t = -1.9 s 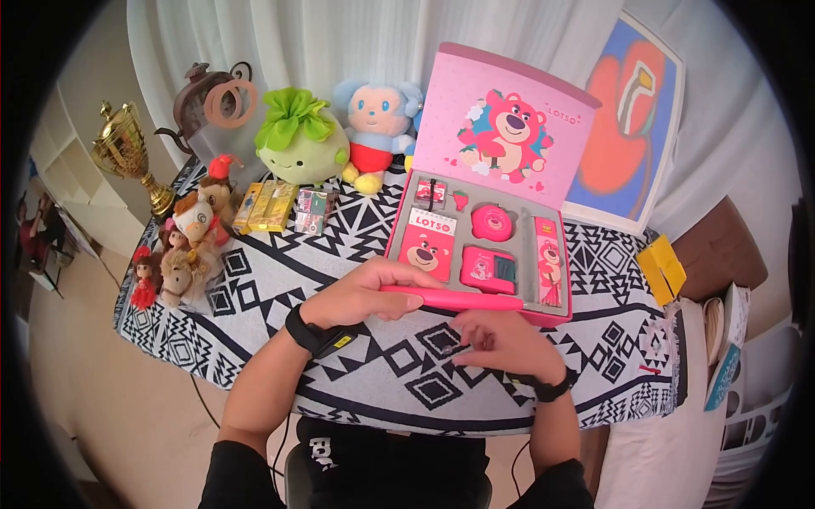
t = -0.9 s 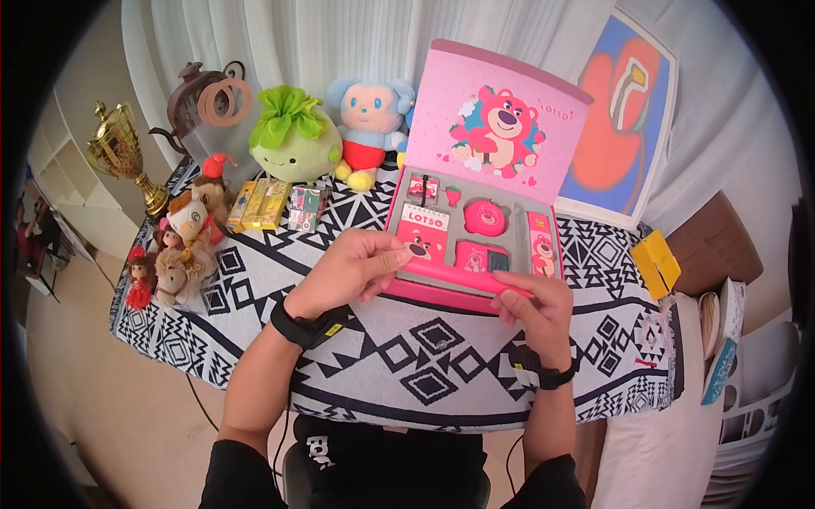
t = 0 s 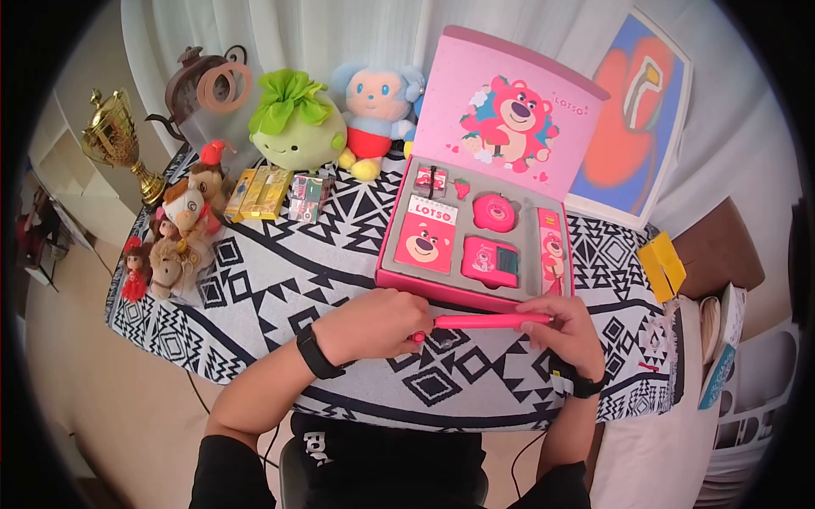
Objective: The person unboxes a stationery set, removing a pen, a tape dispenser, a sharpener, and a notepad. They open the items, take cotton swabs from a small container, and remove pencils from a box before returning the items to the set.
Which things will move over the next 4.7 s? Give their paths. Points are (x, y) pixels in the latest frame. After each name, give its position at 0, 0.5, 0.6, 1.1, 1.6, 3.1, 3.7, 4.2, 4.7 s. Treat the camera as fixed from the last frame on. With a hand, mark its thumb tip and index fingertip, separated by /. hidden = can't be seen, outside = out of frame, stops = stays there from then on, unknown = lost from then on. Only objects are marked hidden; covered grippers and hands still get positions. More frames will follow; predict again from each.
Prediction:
long pink pen-shaped tool: (490, 321) (477, 332) stops
slim pink bear pencil box: (551, 252) (551, 252) (551, 252) (551, 253) (553, 244) (704, 209) (616, 302) stops
left hand: (411, 349)/(419, 335) (425, 313)/(435, 304) (426, 296)/(434, 290) (422, 278)/(430, 270) (422, 280)/(428, 274) stops
right hand: (525, 326)/(518, 313) (510, 338)/(513, 325) (525, 334)/(528, 324) (553, 257)/(563, 259) (558, 241)/(562, 240) (702, 214)/(698, 207) (639, 289)/(644, 290) (503, 244)/(512, 217) (479, 220)/(506, 201)

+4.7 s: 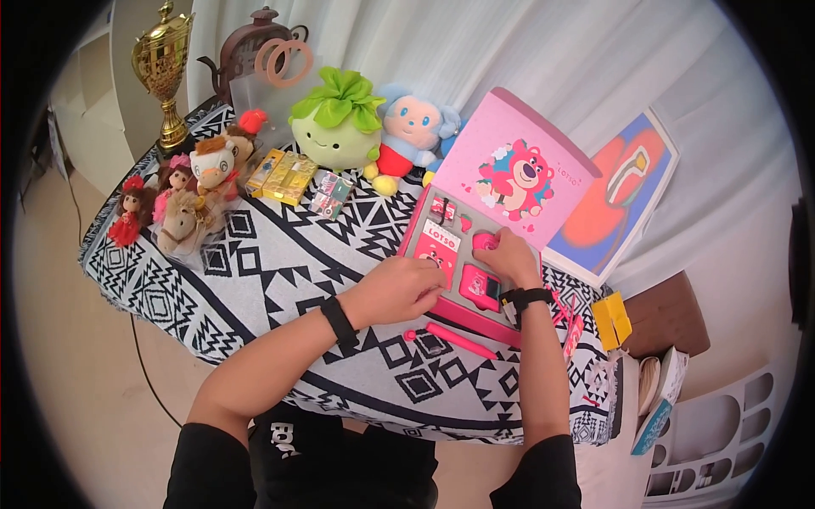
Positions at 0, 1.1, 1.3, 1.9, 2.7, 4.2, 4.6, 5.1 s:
round pink bear-face shell: (485, 244) (521, 251) (489, 287) (477, 305) (484, 300) (477, 308) (523, 296) (537, 358)
round grey inner mechanism: hidden (510, 252) (479, 286) (471, 304) (474, 296) (458, 292) (469, 297) (461, 306)
round pink base shell: hidden (500, 251) (470, 286) (468, 302) (467, 294) (446, 281) (461, 285) (450, 292)
left hand: (436, 292)/(440, 286) (439, 298)/(447, 275) (456, 332)/(477, 263) (455, 335)/(483, 273) (457, 328)/(472, 261) (439, 308)/(454, 263) (456, 309)/(459, 264) (436, 313)/(462, 272)
right hand: (476, 253)/(498, 242) (518, 259)/(525, 241) (486, 297)/(492, 267) (470, 315)/(480, 274) (470, 319)/(490, 272) (454, 333)/(489, 281) (505, 318)/(539, 273) (528, 370)/(545, 340)

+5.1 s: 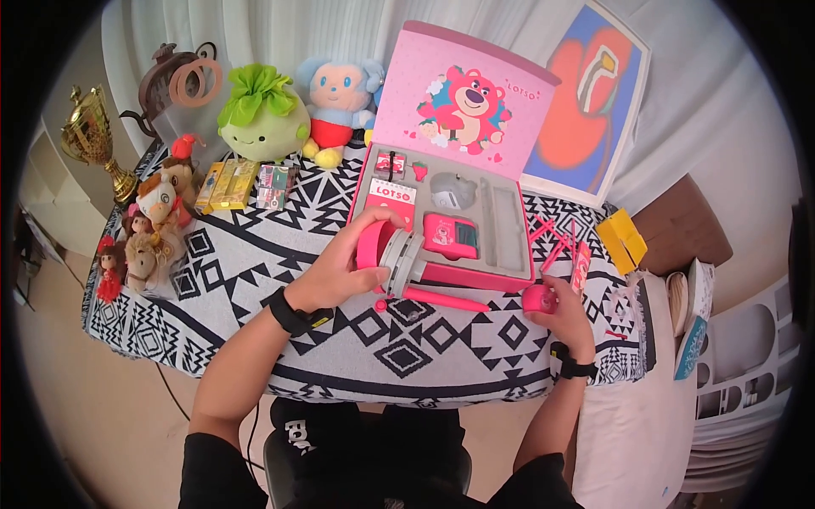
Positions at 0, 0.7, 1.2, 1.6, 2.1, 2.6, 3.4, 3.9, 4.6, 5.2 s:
round grey inner mechanism: (402, 263) (440, 276) (574, 295) (568, 288) stops
round pink base shell: (373, 252) (390, 267) (397, 277) (394, 273) (394, 275) (418, 284) (578, 326) stops
pink pencil sharpener with dark window: (450, 237) (450, 237) (450, 237) (450, 237) (450, 237) (450, 237) (450, 237) (450, 237) (447, 231) (456, 217)
left hand: (382, 278)/(402, 224) (401, 303)/(414, 230) (406, 294)/(421, 244) (389, 257)/(413, 242) (395, 260)/(416, 241) (404, 319)/(420, 245) (396, 262)/(403, 241) (375, 255)/(385, 232) (378, 264)/(394, 252) (379, 267)/(394, 251)
right hand: (531, 315)/(544, 278) (428, 311)/(454, 238) (570, 319)/(578, 274) (562, 314)/(570, 271) (556, 301)/(573, 271) (408, 323)/(421, 242) (568, 339)/(594, 301) (480, 252)/(485, 223) (451, 256)/(453, 221) (464, 237)/(476, 197)

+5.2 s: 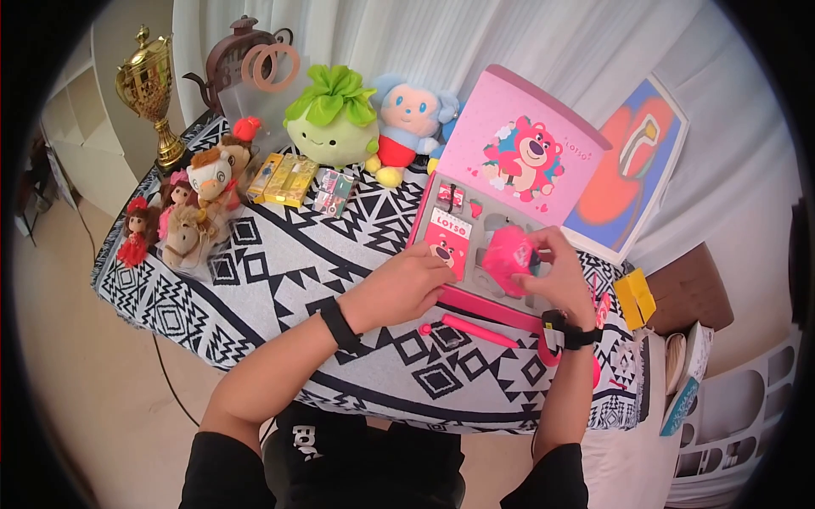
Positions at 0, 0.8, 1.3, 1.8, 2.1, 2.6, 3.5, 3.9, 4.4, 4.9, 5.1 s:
pink pencil sharpener with dark window: (511, 260) (458, 269) (462, 277) (465, 278) (471, 283) (464, 324) (447, 275) stops
left hand: (437, 294)/(453, 281) (447, 285)/(451, 231) (446, 282)/(454, 235) (454, 311)/(458, 227) (448, 313)/(460, 235) (451, 342)/(467, 293) (453, 289)/(455, 236) (449, 291)/(455, 237) (447, 284)/(453, 230) (447, 285)/(454, 235) (442, 279)/(448, 233)
right hand: (515, 279)/(530, 244) (459, 306)/(495, 257) (467, 311)/(490, 257) (477, 302)/(489, 257) (503, 289)/(486, 262) (494, 290)/(483, 291) (442, 323)/(472, 295) (440, 326)/(471, 298) (442, 324)/(470, 294) (441, 322)/(469, 299) (444, 319)/(470, 302)

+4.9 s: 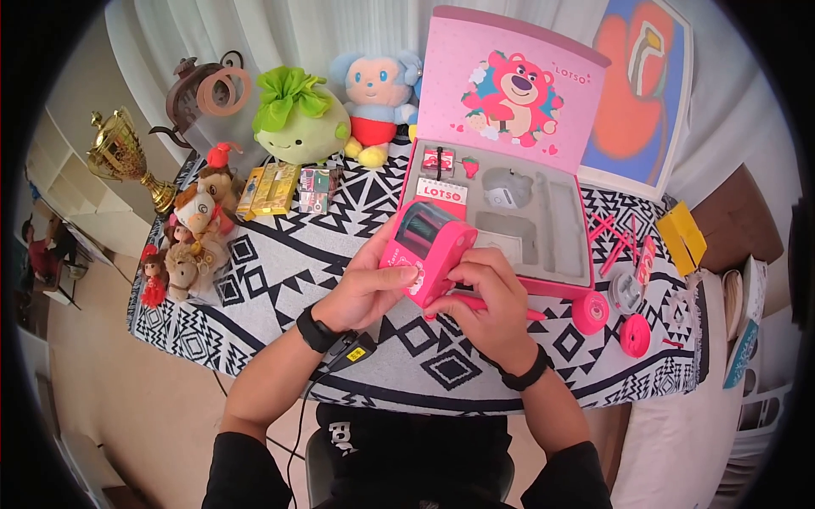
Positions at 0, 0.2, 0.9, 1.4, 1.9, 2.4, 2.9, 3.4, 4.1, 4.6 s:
pink pencil sharpener with dark window: (428, 252) (428, 251) (321, 217) (294, 231) (296, 241) (287, 240) (276, 244) stops
small flat pink battery cover: hidden (441, 298) (453, 304) (390, 313) (327, 266) stops
strawberry-shaped eraser: (470, 167) (470, 167) (470, 167) (470, 167) (470, 167) (470, 167) (470, 167) (467, 166) (430, 167) (348, 228)
left hand: (416, 269)/(428, 206) (410, 263)/(422, 205) (314, 250)/(325, 184) (277, 246)/(287, 209) (274, 215)/(267, 217) (295, 228)/(267, 195) (414, 235)/(413, 221) (408, 248)/(409, 226) (430, 271)/(432, 257) (445, 323)/(442, 311)
right hand: (428, 309)/(453, 279) (430, 305)/(454, 283) (457, 295)/(460, 293) (385, 322)/(386, 315) (341, 287)/(340, 258) (487, 263)/(489, 250) (493, 201)/(496, 188) (470, 174)/(467, 164) (438, 164)/(433, 157) (347, 227)/(346, 219)

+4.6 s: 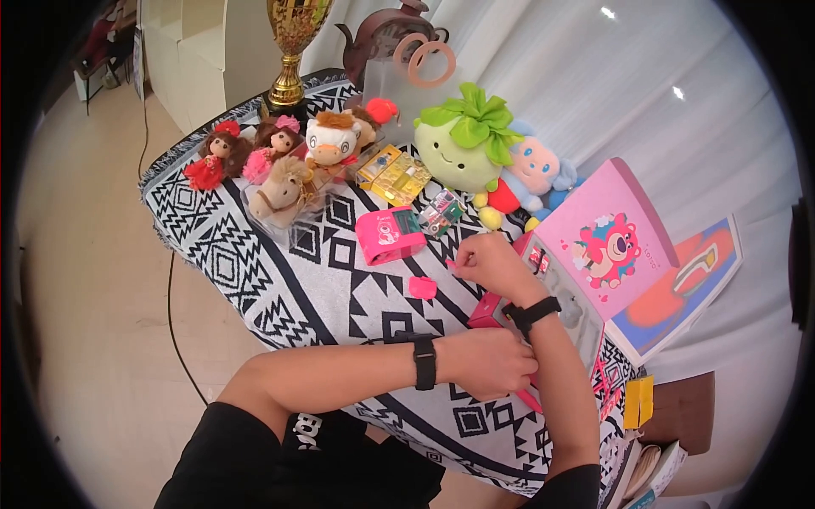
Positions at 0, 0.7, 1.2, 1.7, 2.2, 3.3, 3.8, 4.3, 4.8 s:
Lotso spiral notepad: (527, 303) (527, 303) (527, 303) (525, 307) (560, 312) (550, 327) (543, 355) (549, 340) (551, 326)
left hand: (505, 388)/(507, 378) (509, 315)/(517, 292) (508, 314)/(512, 288) (509, 316)/(513, 287) (545, 323)/(543, 297) (543, 306)/(552, 307) (536, 328)/(543, 333) (559, 344)/(558, 335) (555, 325)/(558, 300)
right hand: (459, 268)/(463, 261) (532, 301)/(540, 291) (520, 290)/(536, 282) (532, 286)/(543, 286) (582, 289)/(577, 286) (621, 359)/(615, 331) (562, 362)/(576, 335) (561, 352)/(583, 328) (515, 366)/(577, 322)

